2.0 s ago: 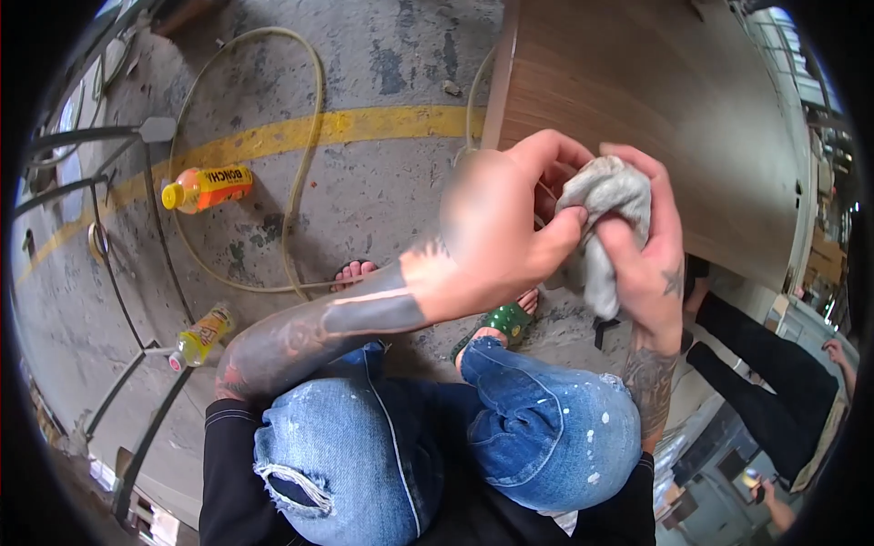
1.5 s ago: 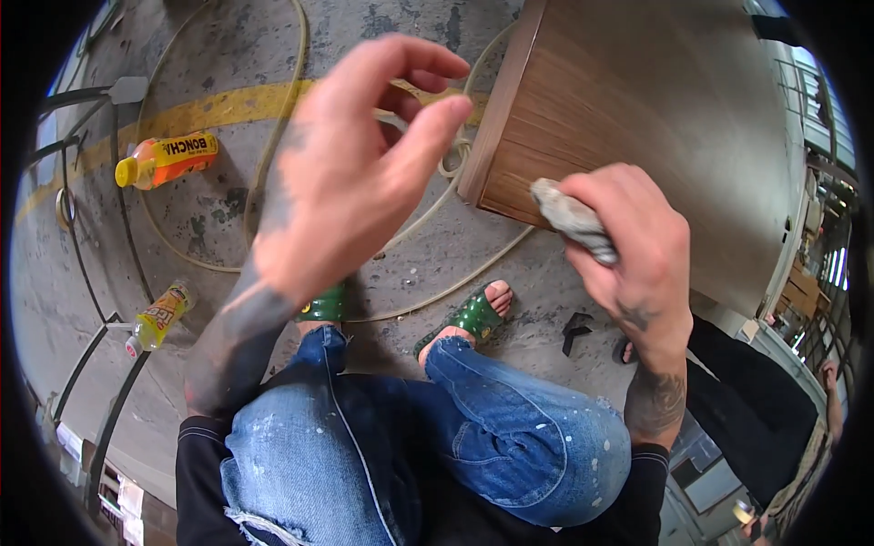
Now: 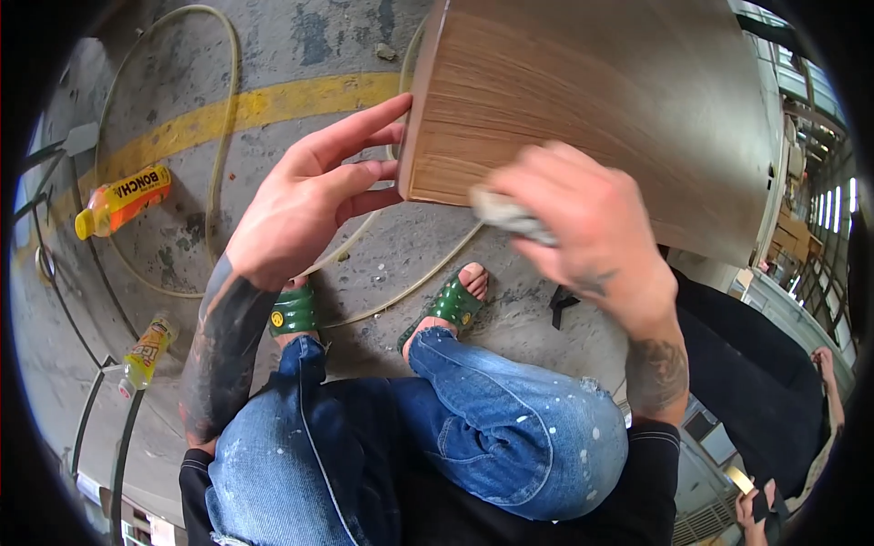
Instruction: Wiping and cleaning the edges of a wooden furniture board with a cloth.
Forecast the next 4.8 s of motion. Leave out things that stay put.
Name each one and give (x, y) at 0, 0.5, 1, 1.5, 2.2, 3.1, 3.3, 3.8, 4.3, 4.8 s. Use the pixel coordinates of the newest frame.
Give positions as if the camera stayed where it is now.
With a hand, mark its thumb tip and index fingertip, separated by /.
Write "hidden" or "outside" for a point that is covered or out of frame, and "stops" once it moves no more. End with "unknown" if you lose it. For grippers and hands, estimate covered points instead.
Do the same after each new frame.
grey cloth rag: (511, 216) (571, 218) (651, 231) (473, 198) (432, 68) (411, 153) (416, 169) (413, 120) (442, 8) (426, 104)
left hand: (385, 171)/(414, 104) (380, 165)/(400, 103) (372, 166)/(395, 106) (407, 165)/(436, 104) (401, 163)/(383, 34) (404, 165)/(432, 119) (400, 187)/(436, 145) (415, 118)/(434, 82) outside (423, 107)/(450, 70)
right hand: (537, 235)/(527, 203) (577, 235)/(567, 198) (639, 246)/(640, 214) (502, 203)/(479, 169) (412, 140)/(430, 20) (644, 168)/(646, 137) (631, 172)/(639, 138) (635, 186)/(641, 145) (628, 189)/(634, 150) (629, 190)/(637, 146)

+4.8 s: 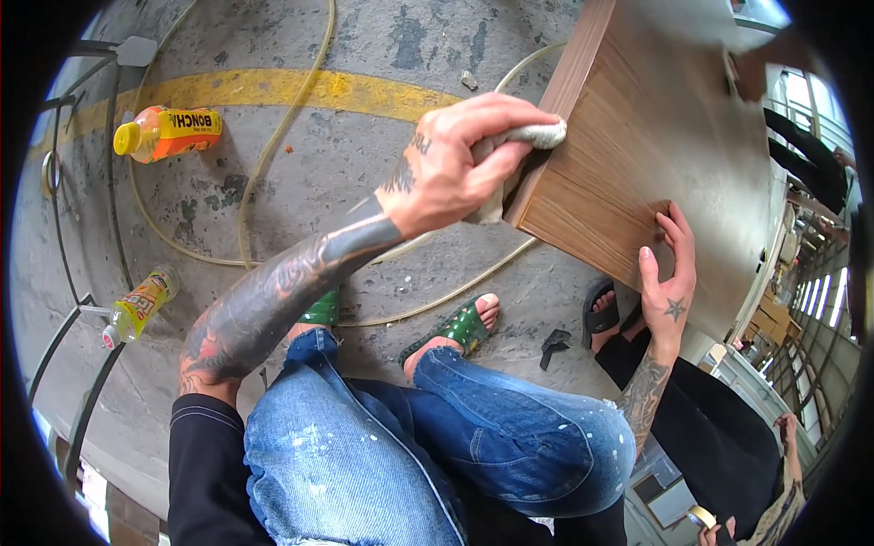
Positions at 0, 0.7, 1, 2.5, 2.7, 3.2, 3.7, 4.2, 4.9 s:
grey cloth rag: (519, 143) (483, 216) hidden (653, 182) (701, 88) (616, 96) (619, 61) (502, 306) (597, 141)
left hand: (515, 144)/(548, 121) (469, 221)/(511, 198) (428, 285)/(471, 280) (644, 205)/(642, 138) (610, 208)/(614, 142) (486, 113)/(498, 93) (471, 113)/(486, 98) (450, 108)/(465, 91) (523, 104)/(542, 93)
right hand: (650, 251)/(662, 215) (645, 256)/(660, 218) (656, 261)/(668, 222) (611, 259)/(662, 142) (701, 98)/(700, 52) (626, 110)/(611, 67) (641, 73)/(618, 37) (543, 324)/(540, 300) (607, 153)/(594, 117)

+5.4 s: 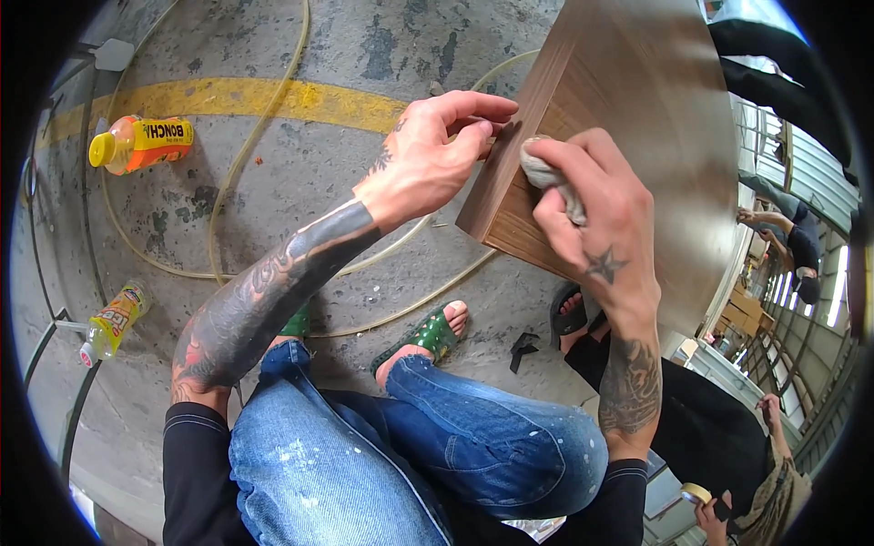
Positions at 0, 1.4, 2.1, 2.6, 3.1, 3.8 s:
grey cloth rag: (549, 177) (548, 200) (535, 236) (523, 236) (595, 262) (552, 336)
left hand: (489, 121)/(511, 110) (490, 131)/(503, 108) (452, 211)/(482, 191) (449, 222)/(494, 199) (447, 208)/(475, 181) (435, 148)/(481, 122)
right hand: (574, 182)/(558, 142) (558, 222)/(545, 184) (537, 260)/(533, 228) (539, 259)/(523, 230) (584, 286)/(585, 254) (549, 349)/(557, 321)

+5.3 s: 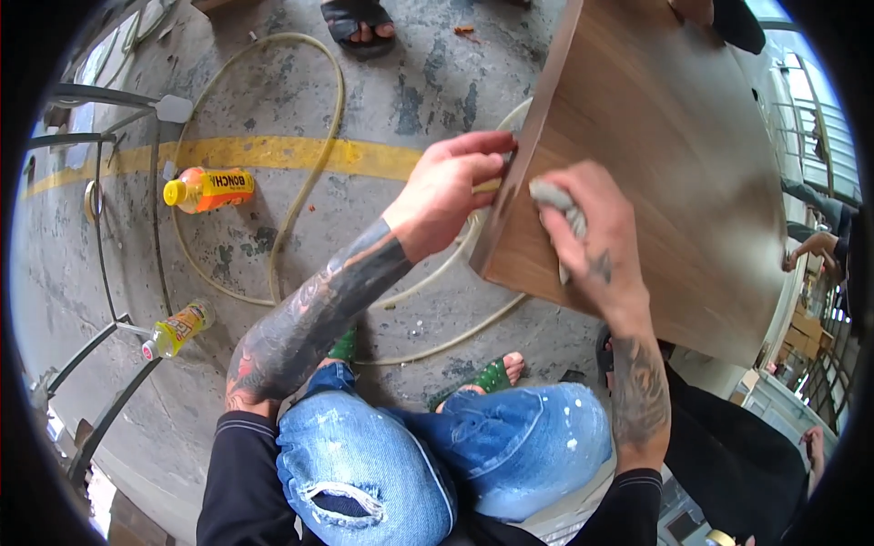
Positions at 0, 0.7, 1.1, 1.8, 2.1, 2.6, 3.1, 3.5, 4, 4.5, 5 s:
grey cloth rag: (560, 209) (549, 217) (553, 198) (520, 214) (688, 317) (619, 379) (622, 369) (667, 302) stops
left hand: (497, 155)/(507, 138) (489, 159)/(505, 134) (490, 161)/(508, 134) (473, 147)/(495, 128) (451, 167)/(480, 127) (533, 290)/(551, 200) (489, 54)/(499, 44) (488, 128)/(517, 101) (495, 108)/(543, 86) (470, 175)/(519, 148) (443, 238)/(493, 204)
right hand: (553, 201)/(550, 182) (546, 200)/(542, 176) (546, 204)/(542, 182) (522, 236)/(530, 222) (677, 314)/(683, 307) (620, 372)/(634, 365) (627, 361)/(639, 350) (675, 291)/(682, 280) (675, 284)/(675, 275) stops

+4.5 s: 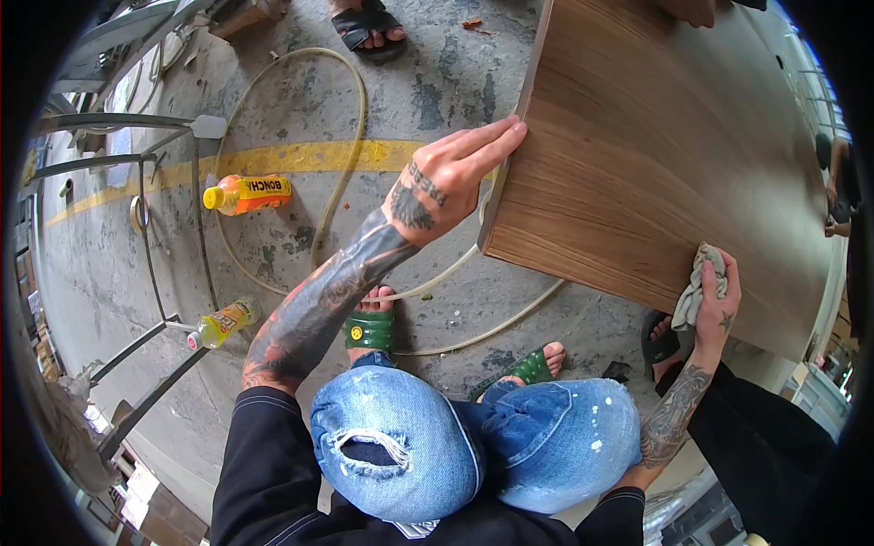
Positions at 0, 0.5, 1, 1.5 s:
left hand: (484, 158)/(525, 125) (463, 222)/(506, 183) (436, 273)/(480, 243) (461, 200)/(500, 177)

